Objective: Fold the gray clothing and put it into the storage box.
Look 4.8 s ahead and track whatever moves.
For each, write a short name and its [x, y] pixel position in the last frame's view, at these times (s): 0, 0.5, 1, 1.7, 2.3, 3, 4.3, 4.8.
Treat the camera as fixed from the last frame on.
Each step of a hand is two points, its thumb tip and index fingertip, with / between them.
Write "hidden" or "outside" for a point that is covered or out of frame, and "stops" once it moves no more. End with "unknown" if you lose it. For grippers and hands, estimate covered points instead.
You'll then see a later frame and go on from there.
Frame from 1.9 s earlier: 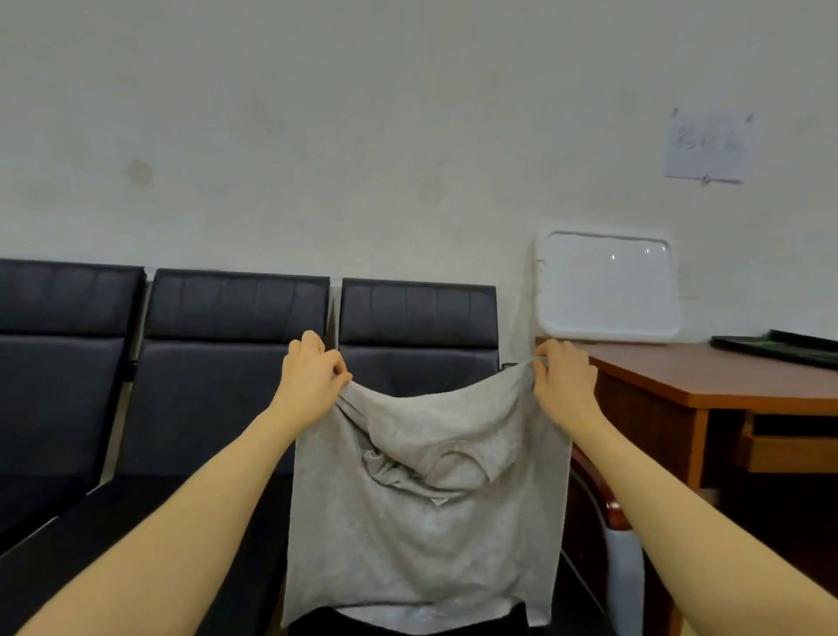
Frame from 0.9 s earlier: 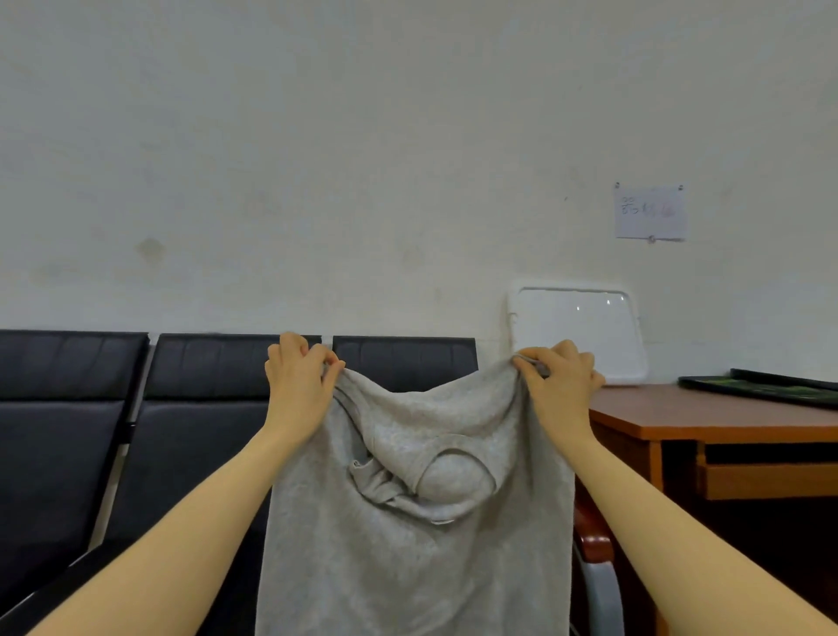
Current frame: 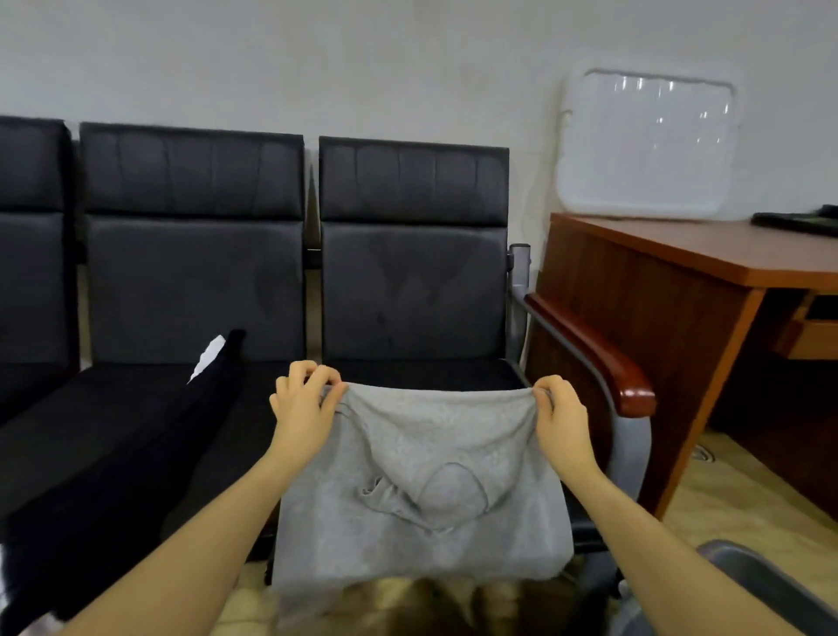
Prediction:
gray tank top: [426, 511] [427, 555] [429, 492] [426, 485] [420, 477] [418, 475] [433, 472] [431, 469]
left hand: [340, 383]/[339, 386] [348, 419]/[345, 423] [360, 379]/[359, 383] [405, 432]/[396, 414] [384, 398]/[375, 395] [380, 385]/[383, 379] [386, 394]/[378, 382] [376, 388]/[374, 382]
right hand: [541, 392]/[531, 400] [517, 423]/[516, 423] [489, 377]/[487, 380] [447, 435]/[449, 419] [443, 397]/[445, 391] [456, 392]/[456, 395] [496, 390]/[497, 391] [467, 378]/[472, 371]

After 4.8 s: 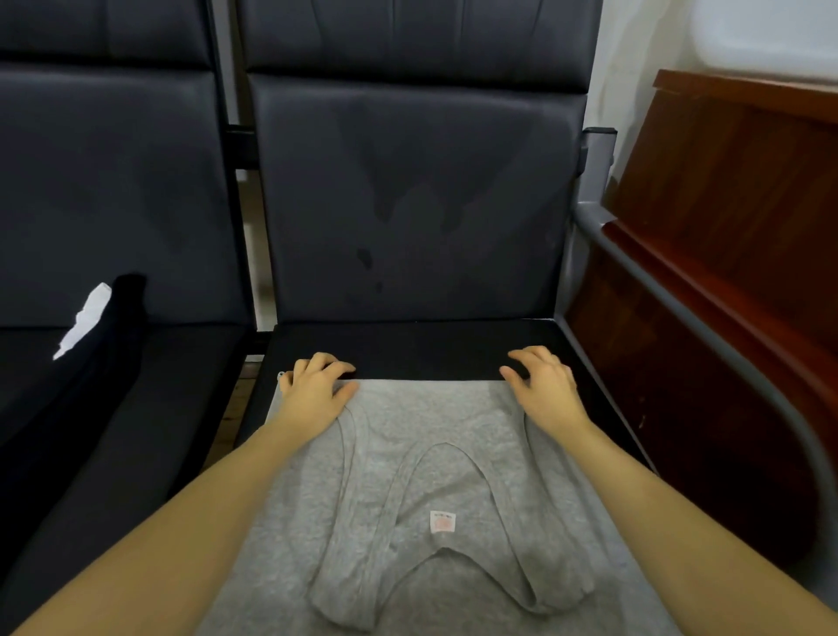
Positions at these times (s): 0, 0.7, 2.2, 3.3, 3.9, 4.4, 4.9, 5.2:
gray tank top: [443, 518] [439, 485] outside [418, 604] outside [415, 587] [419, 595] [410, 619]
left hand: [355, 379]/[353, 365] [353, 306]/[357, 309] outside outside outside [232, 556]/[222, 506] [228, 541]/[226, 487] [209, 522]/[202, 459]
right hand: [503, 367]/[511, 350] [516, 309]/[513, 313] outside/[565, 626] outside outside [426, 566]/[425, 521] [424, 576]/[426, 502] [331, 588]/[347, 515]

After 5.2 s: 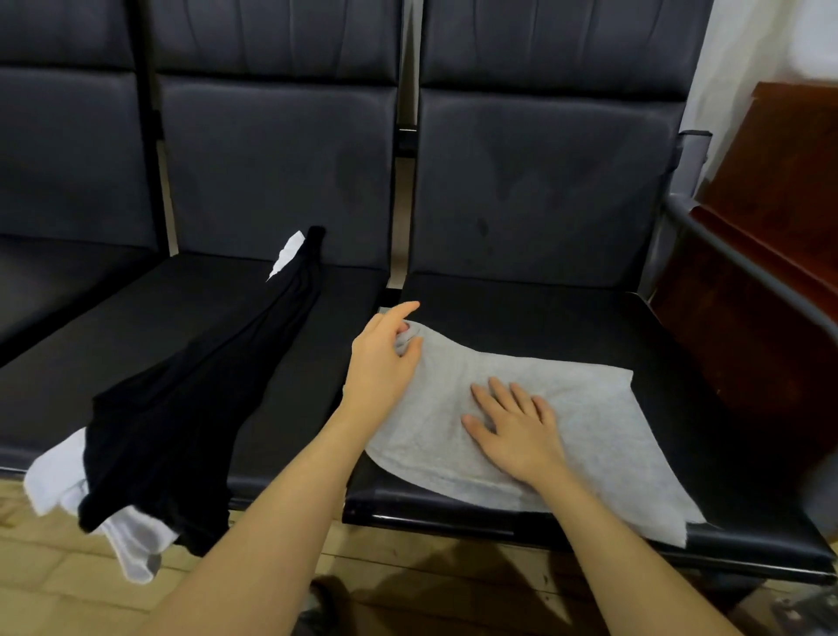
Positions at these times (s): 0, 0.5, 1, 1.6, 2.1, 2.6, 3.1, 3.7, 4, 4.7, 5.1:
gray tank top: [524, 426] [568, 439] [592, 446] [583, 434] [563, 430] [565, 427] [574, 435] [565, 428] [571, 468] [559, 464] [606, 457]
left hand: [414, 336]/[414, 300] [558, 350]/[568, 322] [629, 391]/[637, 355] [545, 370]/[547, 353] [545, 380]/[547, 356] [524, 421]/[523, 387] [544, 448]/[535, 402] [546, 466]/[531, 409] [543, 450]/[529, 420] [504, 402]/[515, 376] [541, 377]/[542, 350]
right hand: [467, 410]/[474, 379] [615, 422]/[612, 396] [653, 408]/[650, 399] [629, 371]/[635, 353] [582, 383]/[589, 364] [547, 405]/[546, 385] [625, 398]/[623, 381] [585, 453]/[585, 418] [600, 440]/[602, 460] [601, 425]/[587, 405] [646, 394]/[635, 369]

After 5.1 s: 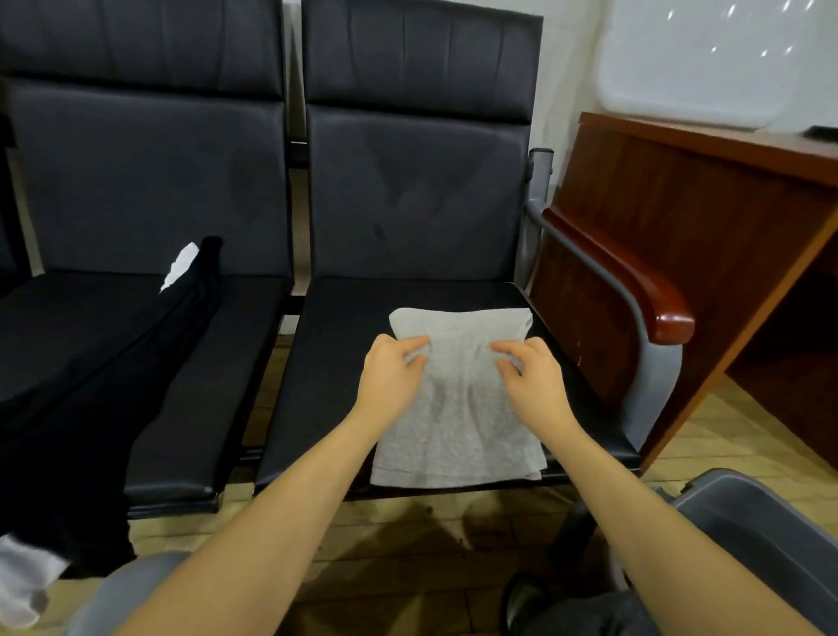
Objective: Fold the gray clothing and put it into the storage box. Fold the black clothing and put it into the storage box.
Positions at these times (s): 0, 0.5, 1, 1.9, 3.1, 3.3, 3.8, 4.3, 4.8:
gray tank top: [461, 397] [703, 406] [835, 607] [714, 621] [781, 591] hidden hidden hidden hidden
black garment: [85, 407] [85, 407] [85, 407] [85, 407] [85, 407] [85, 407] [85, 407] [102, 414] [152, 407]
left hand: [422, 350]/[423, 328] [616, 333]/[625, 314] [793, 530]/[794, 515] [728, 577]/[735, 566] [405, 346]/[414, 316] [253, 341]/[262, 313] [58, 407]/[55, 380] [57, 407]/[54, 388] [95, 407]/[90, 391]
right hand: [501, 353]/[494, 336] [744, 367]/[732, 341] outside [756, 625]/[758, 601] [467, 346]/[460, 323] [327, 326]/[322, 307] [117, 383]/[126, 365] [132, 374]/[131, 381] [190, 351]/[190, 355]

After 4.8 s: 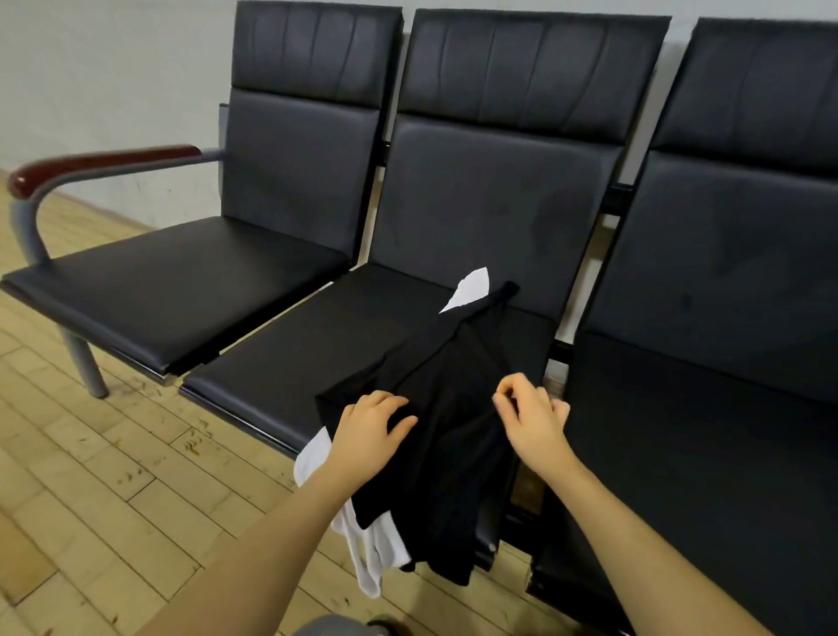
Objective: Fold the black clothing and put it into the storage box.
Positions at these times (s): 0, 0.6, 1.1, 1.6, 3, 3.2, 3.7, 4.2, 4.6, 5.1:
black garment: [445, 426] [440, 424] [499, 310] [493, 447] [577, 339] [658, 372] outside [799, 575] [741, 542] [731, 521]
left hand: [413, 412]/[407, 392] [393, 367]/[398, 370] [423, 224]/[430, 231] [426, 427]/[418, 402] [544, 334]/[543, 315] [604, 348]/[603, 330] outside [744, 413]/[721, 377] [692, 532]/[678, 492] [714, 506]/[698, 479]
right hand: [497, 392]/[496, 395] [486, 364]/[486, 370] [600, 237]/[598, 245] [541, 413]/[540, 415] [613, 292]/[610, 270] [717, 284]/[710, 257] outside outside [793, 569]/[795, 530] [767, 524]/[789, 491]

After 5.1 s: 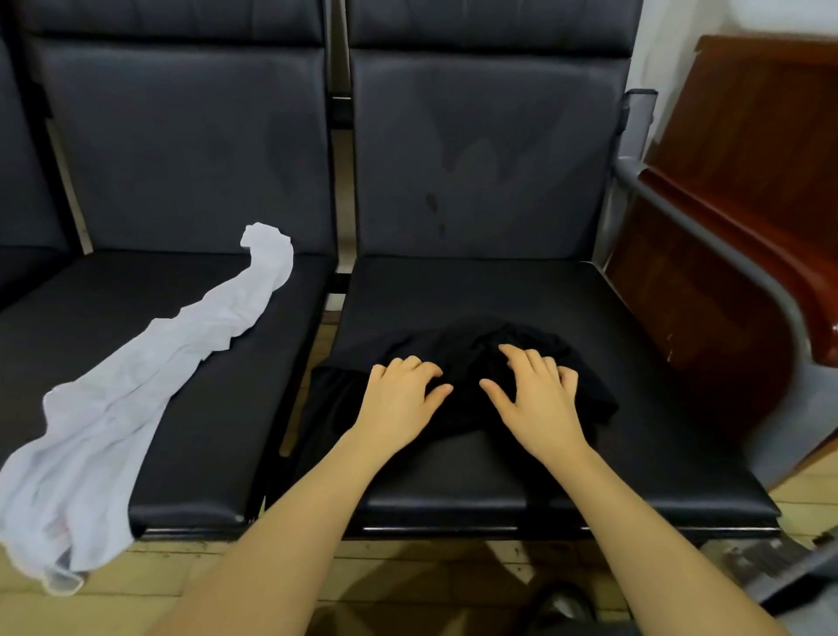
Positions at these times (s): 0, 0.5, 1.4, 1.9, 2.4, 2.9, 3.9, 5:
black garment: [458, 387] [463, 388] [441, 403] [443, 410] [493, 413] [499, 419] [467, 419] [463, 445]
left hand: [448, 379]/[441, 360] [443, 362]/[443, 354] [394, 327]/[401, 318] [393, 343]/[402, 338] [484, 351]/[502, 350] [522, 354]/[530, 353] [487, 371]/[485, 364] [569, 427]/[570, 401]
right hand: [486, 376]/[502, 342] [502, 365]/[504, 333] [496, 347]/[485, 334] [514, 377]/[508, 358] [562, 386]/[558, 370] [589, 369]/[586, 351] [521, 374]/[514, 368] [566, 448]/[579, 416]

